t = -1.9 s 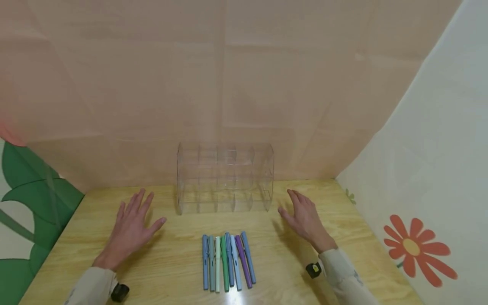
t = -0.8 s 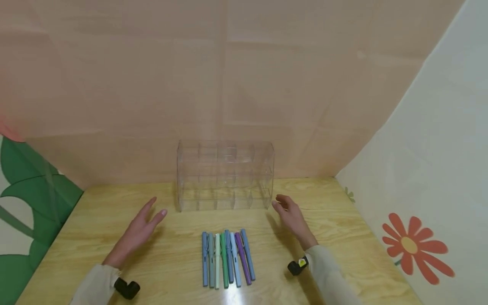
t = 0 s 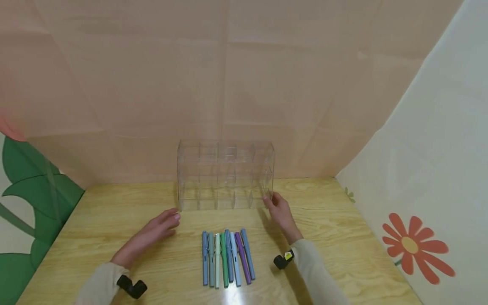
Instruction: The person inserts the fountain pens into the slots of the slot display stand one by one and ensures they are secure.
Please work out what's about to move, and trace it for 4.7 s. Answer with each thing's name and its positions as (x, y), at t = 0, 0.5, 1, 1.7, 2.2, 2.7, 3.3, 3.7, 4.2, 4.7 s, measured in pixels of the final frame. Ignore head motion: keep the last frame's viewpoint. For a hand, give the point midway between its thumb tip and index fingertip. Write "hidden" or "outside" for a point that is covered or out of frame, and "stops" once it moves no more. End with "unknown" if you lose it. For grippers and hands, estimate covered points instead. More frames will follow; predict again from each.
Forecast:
blue fountain pen: (205, 258) (205, 258) (205, 258) (205, 257) (198, 259) (191, 261) (187, 258) (183, 245) (190, 223) (199, 213)
left hand: (187, 212) (199, 221) (211, 235) (216, 238) (216, 240) (212, 240) (207, 234) (203, 222) (201, 201) (206, 192)

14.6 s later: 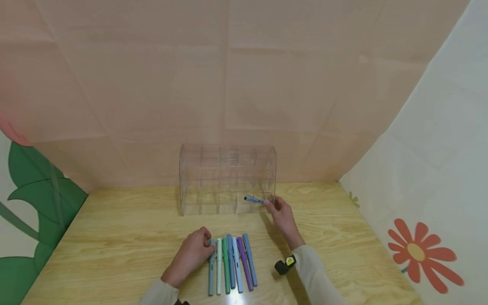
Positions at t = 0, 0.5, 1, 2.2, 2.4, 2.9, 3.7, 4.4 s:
gray-teal fountain pen: (211, 268) (202, 268) (194, 267) (193, 244) (194, 241) (197, 235) (207, 217) (217, 205)
left hand: (222, 244) (220, 246) (217, 246) (211, 222) (212, 219) (213, 214) (215, 204) (220, 198)

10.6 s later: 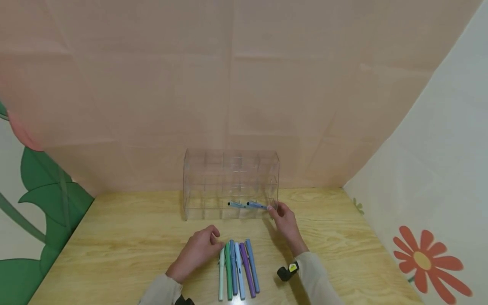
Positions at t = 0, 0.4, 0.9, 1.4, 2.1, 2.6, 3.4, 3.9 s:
pale mint fountain pen: (221, 272) (221, 272) (221, 272) (219, 271) (213, 271) (207, 268) (203, 254) (205, 247)
left hand: (231, 241) (232, 246) (233, 250) (232, 251) (231, 250) (228, 247) (226, 237) (224, 228)

